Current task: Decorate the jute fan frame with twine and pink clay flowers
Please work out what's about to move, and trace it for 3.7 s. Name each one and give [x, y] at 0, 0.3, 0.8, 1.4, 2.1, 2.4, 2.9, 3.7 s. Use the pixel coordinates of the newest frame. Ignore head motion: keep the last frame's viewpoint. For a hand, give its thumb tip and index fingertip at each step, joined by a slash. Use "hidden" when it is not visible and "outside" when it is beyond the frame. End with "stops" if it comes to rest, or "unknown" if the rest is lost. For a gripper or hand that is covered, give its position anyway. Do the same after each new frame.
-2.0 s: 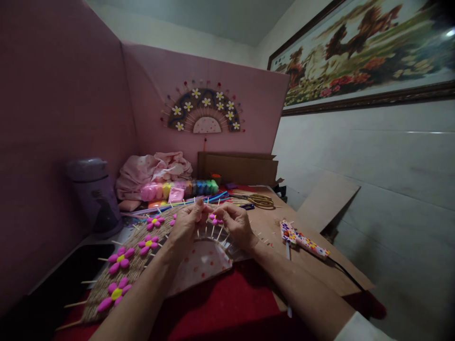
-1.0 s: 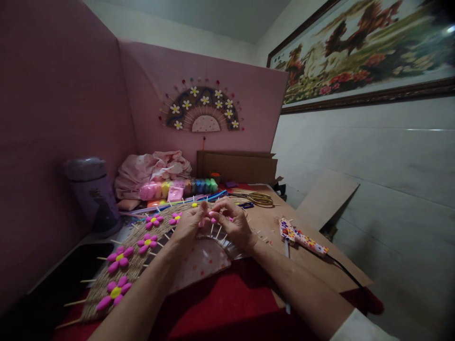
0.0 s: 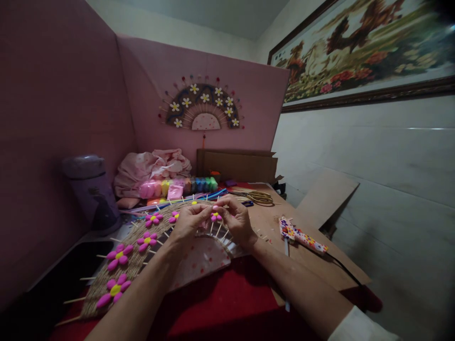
left hand: [216, 206]/[215, 216] [218, 208]/[215, 218] [216, 208]/[214, 217] [212, 204]/[212, 214] [214, 205]/[209, 219] stops

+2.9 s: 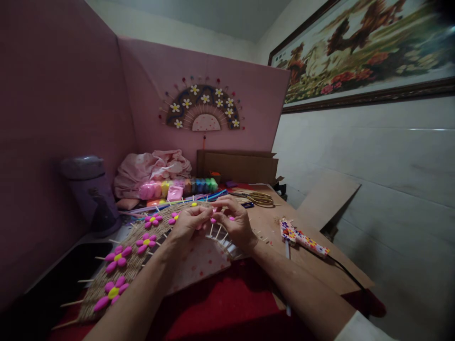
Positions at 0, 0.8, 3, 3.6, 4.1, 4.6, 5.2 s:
small pink clay petal: [213, 210] [212, 210] hidden [214, 208] [212, 207] [212, 206] [205, 203]
left hand: [214, 208]/[206, 223] [214, 208]/[206, 222] [220, 215]/[221, 222] [217, 207]/[213, 222] [214, 207]/[211, 219] [213, 206]/[210, 218] [223, 228]/[222, 236]
right hand: [213, 214]/[212, 210] [213, 213]/[212, 210] [196, 247]/[185, 236] [221, 215]/[218, 215] [218, 213]/[215, 212] [217, 213]/[215, 213] [206, 203]/[207, 202]

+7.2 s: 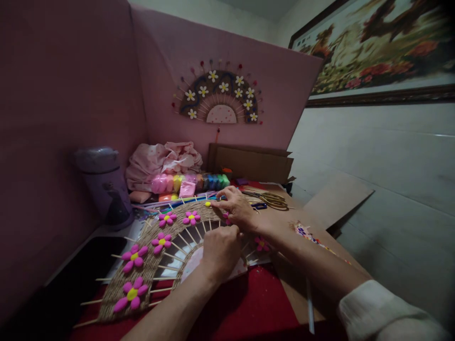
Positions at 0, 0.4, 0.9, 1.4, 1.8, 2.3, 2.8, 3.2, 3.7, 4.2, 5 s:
small pink clay piece: hidden hidden hidden hidden [232, 211] [222, 209] [229, 214] stops
left hand: [240, 233]/[236, 239] [239, 233]/[236, 239] [238, 232]/[235, 239] [239, 232]/[235, 238] [236, 218]/[236, 220] [228, 205]/[223, 205] [232, 208]/[230, 207] [232, 210]/[226, 209] [233, 210]/[226, 213] [234, 209]/[226, 212] [230, 207]/[230, 218]
right hand: [220, 211]/[209, 204] [221, 211]/[211, 204] [220, 211]/[208, 205] [219, 209]/[208, 203] [236, 196]/[222, 187] [237, 210]/[233, 210] [230, 215]/[227, 216] stops

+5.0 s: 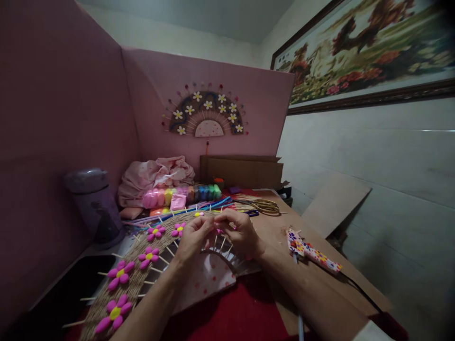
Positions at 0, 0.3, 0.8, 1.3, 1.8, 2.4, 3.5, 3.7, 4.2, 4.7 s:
small pink clay piece: [214, 222] [214, 223] [213, 222] [214, 220] [215, 222] [215, 226] [214, 224] [202, 216] [207, 218] [214, 218]
left hand: [213, 216]/[215, 228] [213, 218]/[213, 224] [214, 219]/[211, 217] [216, 219]/[213, 218] [218, 221]/[212, 219] [219, 225]/[211, 221] [217, 218]/[211, 231] [205, 212]/[204, 222] [212, 219]/[210, 217] [215, 218]/[212, 226]
right hand: [216, 224]/[213, 225] [215, 225]/[214, 226] [215, 223]/[214, 224] [217, 225]/[214, 225] [217, 225]/[215, 227] [216, 229]/[217, 230] [214, 226]/[216, 226] [215, 225]/[216, 224] [217, 217]/[219, 215] [218, 218]/[216, 216]

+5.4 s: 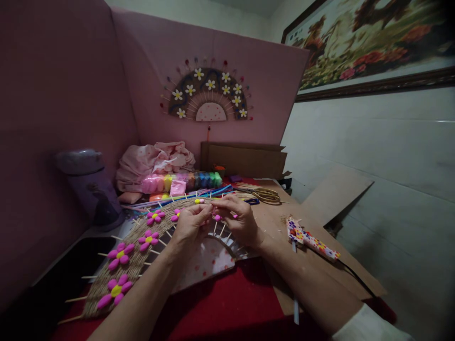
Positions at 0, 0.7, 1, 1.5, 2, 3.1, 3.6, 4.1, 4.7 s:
left hand: [217, 205]/[210, 216] [217, 207]/[217, 204] [216, 205]/[217, 212] [216, 204]/[211, 220] stops
right hand: [218, 211]/[210, 205] [221, 202]/[220, 202] [217, 207]/[217, 207] [217, 209]/[214, 207] [215, 212]/[214, 208] [215, 212]/[214, 210] [216, 211]/[215, 209] stops

